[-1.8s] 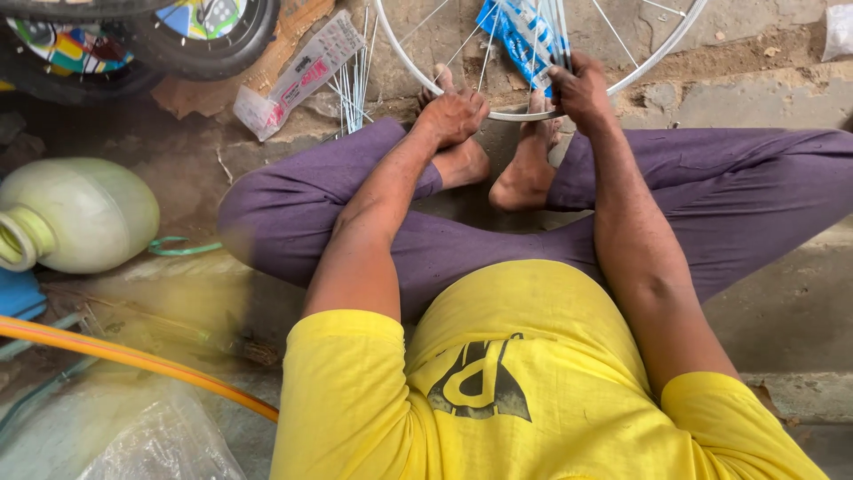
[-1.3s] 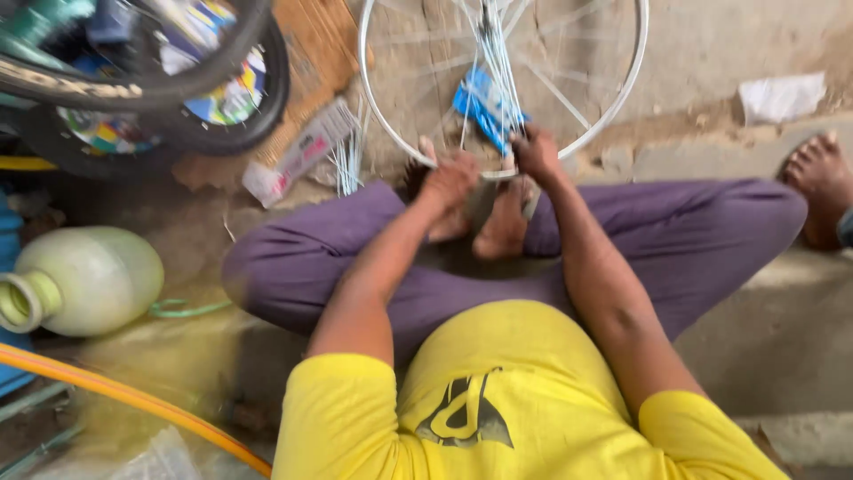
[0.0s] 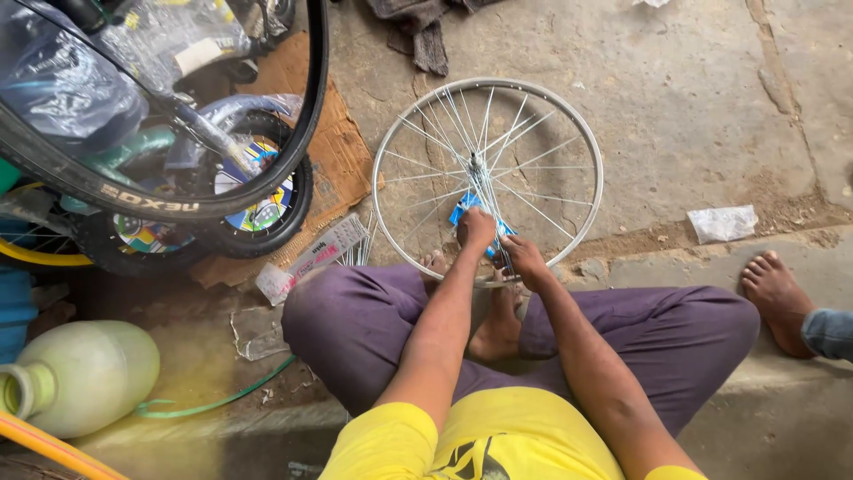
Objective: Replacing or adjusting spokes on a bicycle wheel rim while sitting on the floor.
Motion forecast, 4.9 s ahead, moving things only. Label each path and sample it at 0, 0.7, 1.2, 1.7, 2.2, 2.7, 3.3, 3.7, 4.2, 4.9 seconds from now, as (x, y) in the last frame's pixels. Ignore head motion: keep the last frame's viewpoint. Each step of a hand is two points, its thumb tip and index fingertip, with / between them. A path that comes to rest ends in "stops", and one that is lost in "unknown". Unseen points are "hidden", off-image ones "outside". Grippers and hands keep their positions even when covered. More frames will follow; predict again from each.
silver spoked bicycle wheel: (485, 176) (484, 171) (486, 173) (488, 181) (494, 190) (495, 195) (504, 205) (510, 210) (509, 211) (499, 214)
left hand: (482, 211)/(481, 215) (480, 211)/(482, 212) (496, 206)/(493, 214) (492, 223)/(494, 233) (487, 231)/(487, 242) (491, 240)/(475, 239) (484, 248)/(468, 243) (488, 259)/(480, 257) (495, 257)/(496, 256) (509, 253)/(501, 264)
right hand: (501, 238)/(496, 246) (502, 232)/(496, 233) (501, 237)/(495, 233) (555, 240)/(553, 232) (501, 239)/(506, 233) (509, 234)/(510, 236) (504, 224)/(507, 210) (505, 229)/(508, 222) (548, 224)/(553, 227) (515, 274)/(508, 274)

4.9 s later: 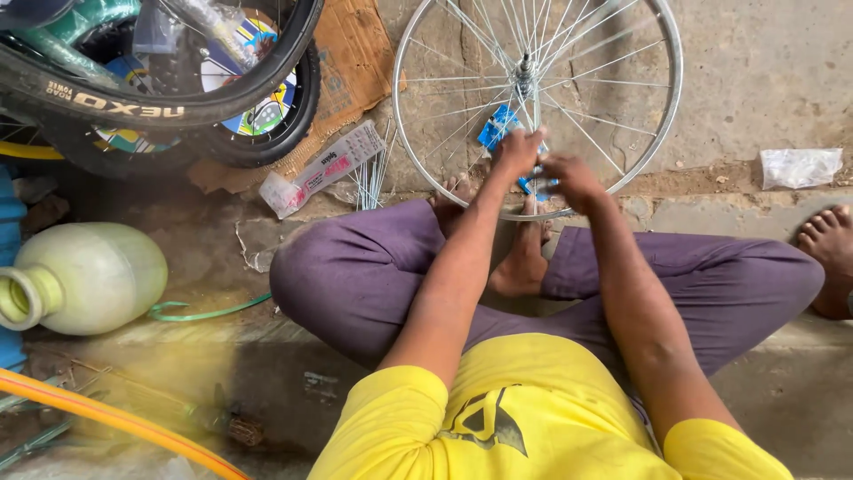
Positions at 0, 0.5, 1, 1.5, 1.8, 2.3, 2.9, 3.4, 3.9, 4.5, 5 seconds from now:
silver spoked bicycle wheel: (534, 83) (539, 61) (530, 58) (525, 47) (524, 53) (499, 105) (517, 98) (508, 98) (513, 108) (523, 102) (543, 83)
small clear bag of spoke nipples: hidden hidden hidden hidden hidden hidden (571, 281) (571, 281) (571, 281) (571, 257) (693, 319)
left hand: (539, 134)/(527, 147) (536, 174)/(527, 176) (554, 160)/(540, 162) (557, 161)/(547, 160) (554, 162)/(543, 164) (517, 207)/(508, 201) (537, 208)/(529, 203) (515, 206)/(515, 201) (520, 210)/(517, 207) (531, 210)/(523, 207) (533, 239)/(524, 239)
right hand: (542, 161)/(533, 161) (552, 174)/(553, 164) (574, 136)/(577, 126) outside (701, 248)/(732, 238) (573, 278)/(609, 267) (581, 289)/(594, 288) (572, 293)/(579, 292) (604, 295)/(619, 290) (575, 265)/(574, 260) (547, 289)/(543, 275)

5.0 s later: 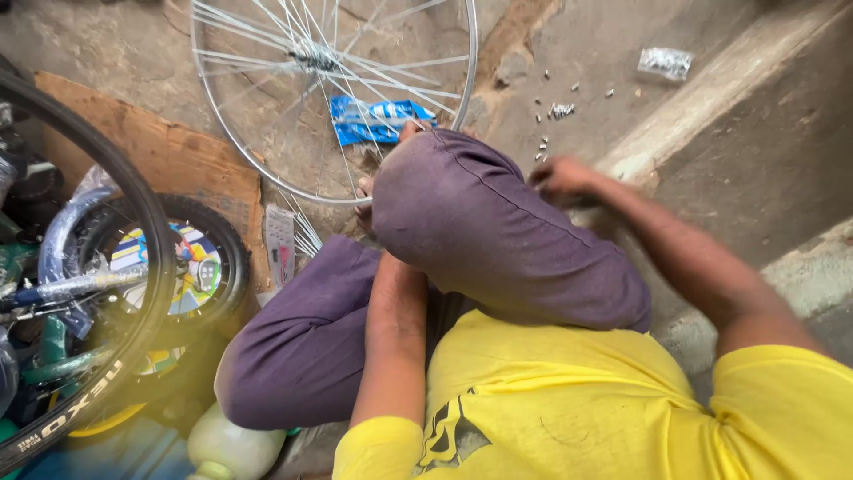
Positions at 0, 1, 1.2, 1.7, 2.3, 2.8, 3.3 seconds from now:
silver spoked bicycle wheel: (331, 61) (357, 87) (357, 89) (373, 73) (371, 76) (368, 76) (354, 28)
left hand: (470, 175)/(464, 181) (463, 186)/(465, 195) (453, 163)/(458, 172) (449, 123)/(460, 137) (474, 129)/(464, 133) (478, 118)/(466, 121) (469, 81)/(461, 87)
right hand: (548, 183)/(537, 172) (545, 123)/(580, 77) (552, 107)/(548, 73) (588, 143)/(568, 101) (590, 120)/(597, 102) (693, 63)/(675, 58) unknown

